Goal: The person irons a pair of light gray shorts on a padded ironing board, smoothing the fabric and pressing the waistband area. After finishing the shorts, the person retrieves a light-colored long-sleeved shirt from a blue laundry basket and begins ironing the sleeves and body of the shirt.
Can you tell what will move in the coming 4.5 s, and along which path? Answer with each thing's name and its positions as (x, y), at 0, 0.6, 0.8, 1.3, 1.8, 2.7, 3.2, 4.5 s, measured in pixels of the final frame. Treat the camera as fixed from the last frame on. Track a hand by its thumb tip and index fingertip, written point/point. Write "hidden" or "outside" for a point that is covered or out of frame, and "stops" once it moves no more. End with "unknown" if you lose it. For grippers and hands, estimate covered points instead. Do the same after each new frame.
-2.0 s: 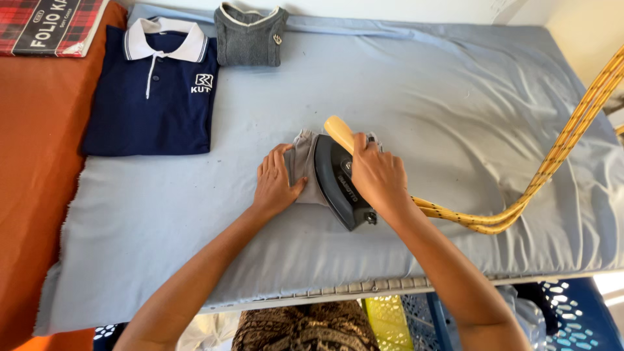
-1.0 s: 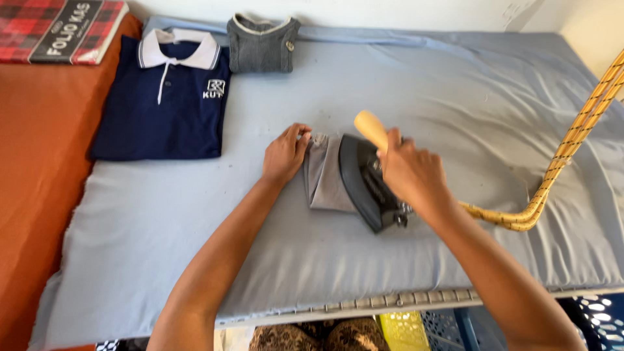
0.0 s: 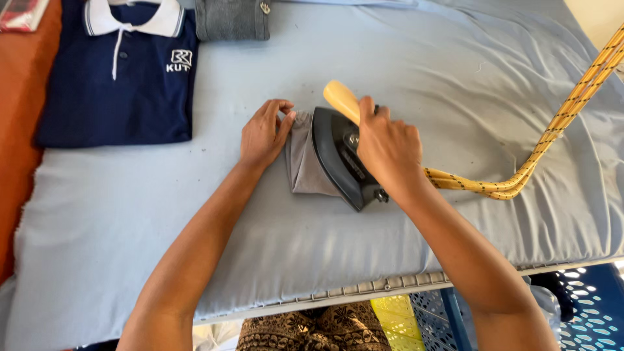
black steam iron with wooden handle: (346, 153) (376, 193) (387, 159) (368, 170) (362, 159) (360, 149) (353, 181) (367, 174)
left hand: (294, 114)/(289, 108) (319, 145)/(325, 124) (319, 149)/(325, 128) (317, 119)/(310, 118) (311, 104)/(314, 113) (307, 119)/(313, 108) (302, 116)/(311, 109) (295, 124)/(312, 117)
right hand: (374, 127)/(374, 116) (396, 174)/(404, 157) (415, 139)/(420, 125) (389, 159)/(389, 137) (368, 130)/(394, 128) (365, 114)/(390, 113) (354, 162)/(375, 145) (371, 148)/(385, 150)

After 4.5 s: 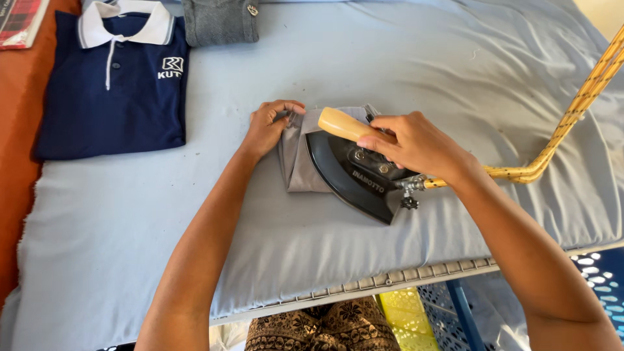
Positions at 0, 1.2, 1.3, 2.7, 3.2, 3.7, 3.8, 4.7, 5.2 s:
black steam iron with wooden handle: (357, 168) (376, 141) (380, 127) (448, 141) (465, 134) (465, 134) (465, 134) (458, 138) (419, 123)
light gray shorts: (302, 154) (302, 154) (302, 154) (352, 147) (423, 123) (341, 80) (319, 132) (289, 143) (289, 143)
left hand: (285, 122)/(301, 114) (300, 134)/(303, 112) (306, 132)/(311, 129) (367, 166)/(365, 158) (339, 87)/(346, 68) (277, 102)/(257, 85) (277, 128)/(247, 103) (351, 163)/(354, 134) (340, 159)/(330, 128)
right hand: (359, 141)/(375, 142) (380, 108)/(402, 115) (384, 89)/(403, 98) (442, 133)/(449, 120) (419, 173)/(364, 167) (360, 87)/(370, 65) (347, 112)/(378, 84) (452, 126)/(465, 111) (424, 110)/(441, 97)

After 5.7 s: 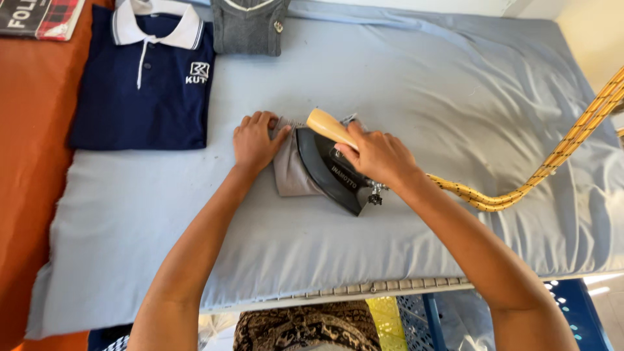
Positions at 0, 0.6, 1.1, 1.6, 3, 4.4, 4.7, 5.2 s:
black steam iron with wooden handle: (335, 164) (326, 161) (327, 143) (319, 173) (359, 178) (347, 182) (336, 171) (319, 160)
left hand: (288, 131)/(275, 125) (283, 132)/(275, 128) (275, 128)/(273, 122) (273, 134)/(270, 118) (289, 143)/(286, 124) (282, 134)/(273, 132) (276, 130)/(269, 130) (260, 119)/(261, 121)
right hand: (339, 146)/(356, 136) (330, 146)/(344, 136) (329, 115)/(348, 113) (320, 163)/(330, 148) (380, 173)/(386, 156) (365, 169)/(364, 153) (351, 159)/(346, 144) (337, 148)/(338, 126)

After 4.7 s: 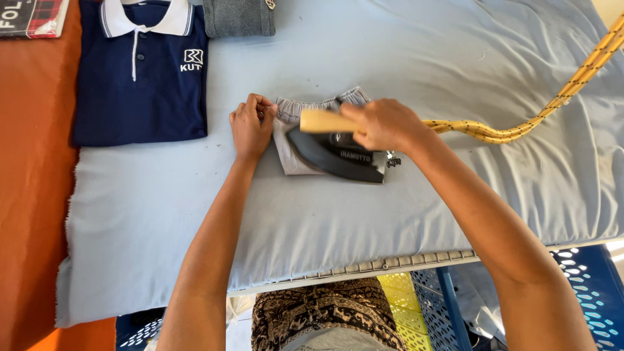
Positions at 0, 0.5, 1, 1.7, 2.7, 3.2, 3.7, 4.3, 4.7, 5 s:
black steam iron with wooden handle: (339, 147) (321, 135) (324, 168) (362, 144) (441, 139) (440, 135) (398, 136) (407, 152) (414, 156) (415, 158)
left hand: (275, 107)/(268, 107) (256, 96)/(258, 99) (267, 102)/(263, 100) (264, 107)/(269, 91) (350, 183)/(354, 148) (356, 162)/(372, 148) (342, 147)/(344, 120) (338, 147)/(340, 121) stops
right hand: (355, 133)/(350, 117) (340, 122)/(339, 98) (338, 152)/(333, 134) (384, 126)/(389, 106) (462, 121)/(476, 102) (451, 116)/(473, 97) (405, 112)/(408, 72) (424, 135)/(411, 95) (436, 135)/(436, 118) (437, 140)/(435, 122)

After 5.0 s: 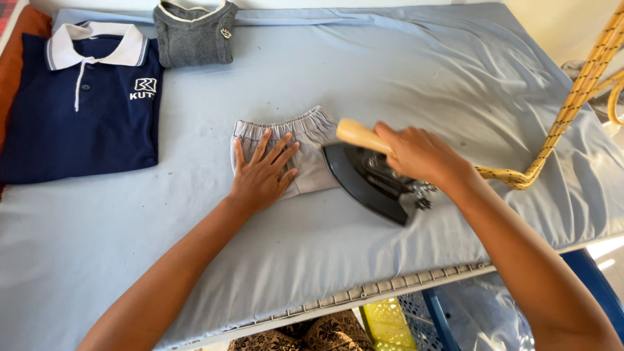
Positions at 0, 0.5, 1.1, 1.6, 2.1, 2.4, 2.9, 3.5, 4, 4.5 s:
black steam iron with wooden handle: (373, 175) (369, 162) (355, 163) (344, 164) (334, 162) (334, 175) (321, 181) (305, 168) (289, 169) (282, 166)
left hand: (296, 171)/(296, 144) (293, 173)/(293, 143) (291, 172)/(291, 141) (290, 175)/(279, 139) (277, 179)/(264, 140) (268, 181)/(257, 146) (241, 153)/(231, 160) (241, 142)/(228, 147) (224, 131)/(218, 138) (207, 129)/(207, 130)
right hand: (393, 156)/(389, 138) (383, 144)/(381, 125) (367, 143)/(362, 123) (358, 145)/(349, 124) (350, 144)/(342, 124) (348, 151)/(340, 131) (336, 161)/(330, 141) (318, 147)/(309, 125) (299, 146)/(295, 128) (297, 143)/(288, 124)

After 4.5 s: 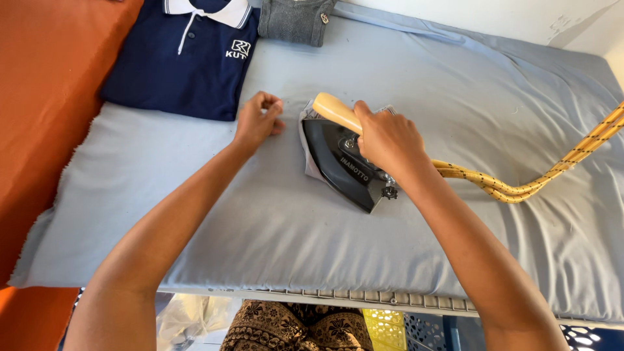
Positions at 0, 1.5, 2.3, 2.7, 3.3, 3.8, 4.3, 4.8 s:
black steam iron with wooden handle: (344, 156) (420, 209) (458, 200) (482, 181) (505, 185) (505, 185) (505, 185) (476, 179)
light gray shorts: (310, 151) (310, 151) (310, 151) (310, 151) (364, 173) (387, 149) (346, 144) (335, 152)
left hand: (281, 105)/(279, 106) (317, 175)/(319, 132) (321, 164)/(320, 128) (372, 193)/(385, 175) (422, 135)/(401, 145) (363, 101)/(355, 93) (308, 177)/(310, 128) (378, 161)/(380, 132)
right hand: (365, 138)/(362, 119) (442, 199)/(432, 175) (480, 190)/(489, 178) (488, 160)/(505, 137) (379, 216)/(401, 185) (409, 165)/(450, 147) (389, 175)/(406, 146) (471, 158)/(498, 146)

